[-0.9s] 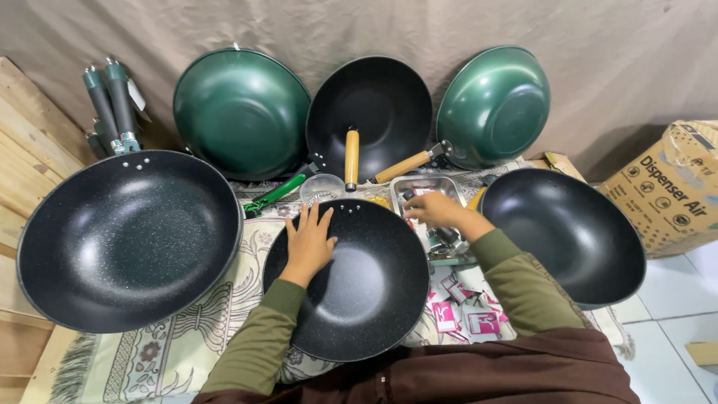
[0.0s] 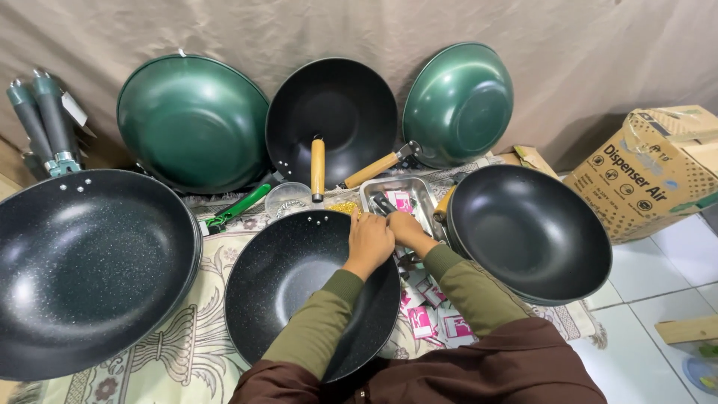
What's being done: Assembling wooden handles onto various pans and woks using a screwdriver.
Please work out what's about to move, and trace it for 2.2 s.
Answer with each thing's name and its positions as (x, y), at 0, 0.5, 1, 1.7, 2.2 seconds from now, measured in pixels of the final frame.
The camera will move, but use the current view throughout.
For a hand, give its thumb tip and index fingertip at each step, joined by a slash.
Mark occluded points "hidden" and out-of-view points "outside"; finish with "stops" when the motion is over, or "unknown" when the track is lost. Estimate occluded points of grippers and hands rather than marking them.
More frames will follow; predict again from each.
screwdriver with red, white and black grip: hidden (388, 211) (344, 233) (311, 278) (309, 278)
left hand: (387, 228)/(383, 227) (315, 227)/(306, 210) (294, 257)/(285, 237) (309, 261)/(309, 258) (309, 262)/(309, 259)
right hand: (385, 227)/(386, 227) (377, 211)/(389, 206) (340, 227)/(346, 215) (306, 269)/(312, 260) (304, 269)/(310, 260)

